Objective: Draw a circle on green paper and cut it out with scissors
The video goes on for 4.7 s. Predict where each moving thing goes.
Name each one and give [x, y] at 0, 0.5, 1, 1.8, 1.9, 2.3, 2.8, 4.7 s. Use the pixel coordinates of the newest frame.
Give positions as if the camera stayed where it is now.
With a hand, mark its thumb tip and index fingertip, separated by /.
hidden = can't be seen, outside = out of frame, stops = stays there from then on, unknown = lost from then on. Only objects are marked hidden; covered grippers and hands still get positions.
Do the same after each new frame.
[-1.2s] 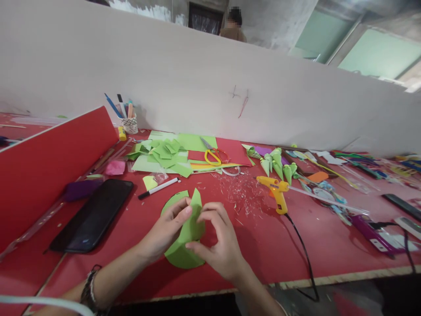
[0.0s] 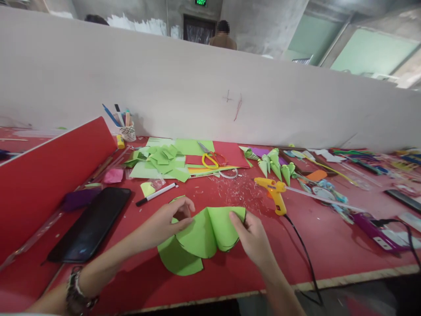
folded green paper cutout: [212, 230] [211, 237] [213, 240] [214, 239] [214, 239] [219, 240] [236, 237] [203, 227]
green paper quarter-circle piece: hidden hidden hidden hidden hidden hidden [203, 244] [189, 245]
left hand: [193, 219]/[194, 218] [192, 223]/[203, 221] [194, 232]/[207, 221] [197, 242]/[208, 226] [196, 243]/[208, 225] [195, 242]/[209, 227] [199, 237]/[205, 216] [198, 216]/[203, 220]
right hand: [230, 213]/[232, 228] [233, 221]/[230, 211] [231, 233]/[229, 220] [229, 236]/[237, 213] [229, 238]/[236, 215] [236, 242]/[242, 217] [244, 235]/[245, 217] [215, 225]/[214, 217]

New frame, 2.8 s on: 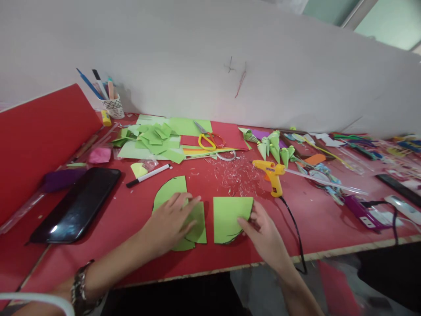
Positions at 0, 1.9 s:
folded green paper cutout: [230, 218] [197, 209]
green paper quarter-circle piece: [196, 225] [182, 226]
left hand: [192, 218]/[199, 198] [191, 199]/[197, 202]
right hand: [238, 216]/[240, 199] [209, 207]/[209, 199]

